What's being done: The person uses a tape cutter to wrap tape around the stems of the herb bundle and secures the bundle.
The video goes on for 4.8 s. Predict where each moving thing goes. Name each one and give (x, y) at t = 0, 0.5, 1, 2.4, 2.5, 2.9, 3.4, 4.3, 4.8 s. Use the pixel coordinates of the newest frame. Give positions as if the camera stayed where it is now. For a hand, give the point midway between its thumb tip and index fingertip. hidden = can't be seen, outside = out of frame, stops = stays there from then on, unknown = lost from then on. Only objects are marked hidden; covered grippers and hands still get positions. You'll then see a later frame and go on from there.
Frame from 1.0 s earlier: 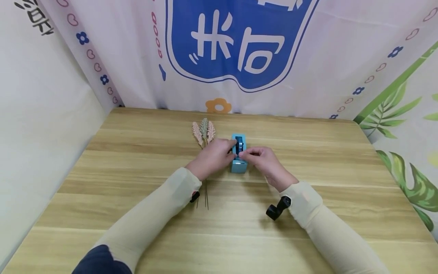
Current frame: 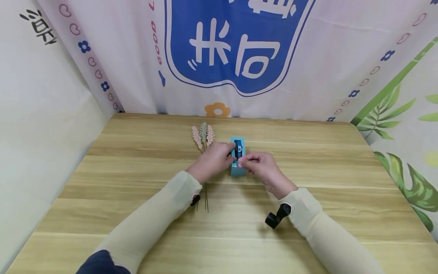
right hand: (233, 161) (234, 165) (233, 171) (235, 181) (235, 182) (234, 185) (235, 189) (234, 196) (234, 198)

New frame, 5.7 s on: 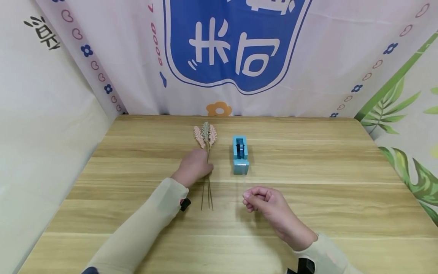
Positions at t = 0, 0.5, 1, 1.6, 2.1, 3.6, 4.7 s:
bundle of pink and green herb sprigs: (207, 142) (208, 142) (208, 142) (205, 134) (216, 137) (218, 190) (263, 180)
left hand: (202, 168) (199, 166) (196, 165) (187, 159) (186, 156) (174, 195) (221, 186)

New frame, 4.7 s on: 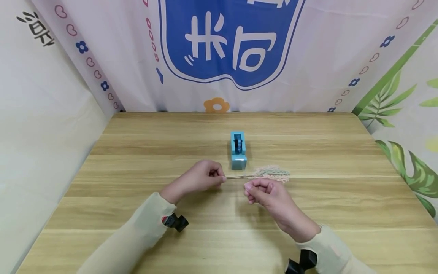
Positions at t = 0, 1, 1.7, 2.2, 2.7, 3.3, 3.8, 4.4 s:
bundle of pink and green herb sprigs: (261, 175) (278, 181) (278, 180) (278, 180) (278, 181) (289, 179) stops
left hand: (219, 181) (233, 183) stops
right hand: (238, 189) (235, 191) (236, 189) (237, 188) (235, 199) (238, 183) stops

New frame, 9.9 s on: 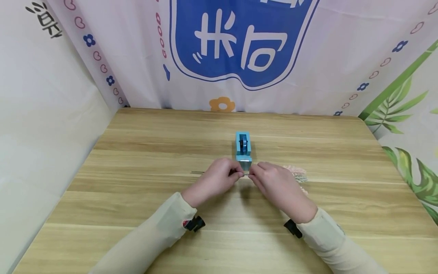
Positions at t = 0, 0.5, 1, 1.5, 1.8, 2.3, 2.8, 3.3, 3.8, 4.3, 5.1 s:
bundle of pink and green herb sprigs: (294, 174) (296, 173) (295, 173) (295, 173) (294, 173) (293, 172) (290, 167) (293, 172) (291, 168) (290, 164) (286, 167)
right hand: (245, 177) (245, 177) (244, 175) (245, 175) (246, 174) (245, 172) (244, 173) (244, 170) (244, 168) (243, 168) (239, 167)

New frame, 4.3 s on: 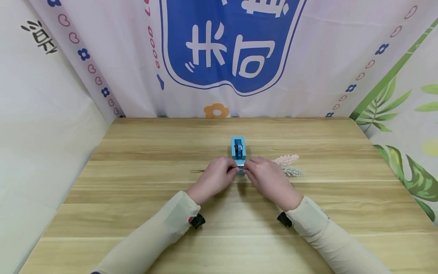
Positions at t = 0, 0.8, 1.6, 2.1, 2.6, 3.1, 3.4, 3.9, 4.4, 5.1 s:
left hand: (233, 171) (233, 172) (228, 158) (232, 155) (231, 155) (232, 156) (232, 155) (230, 160) (231, 174) (230, 173)

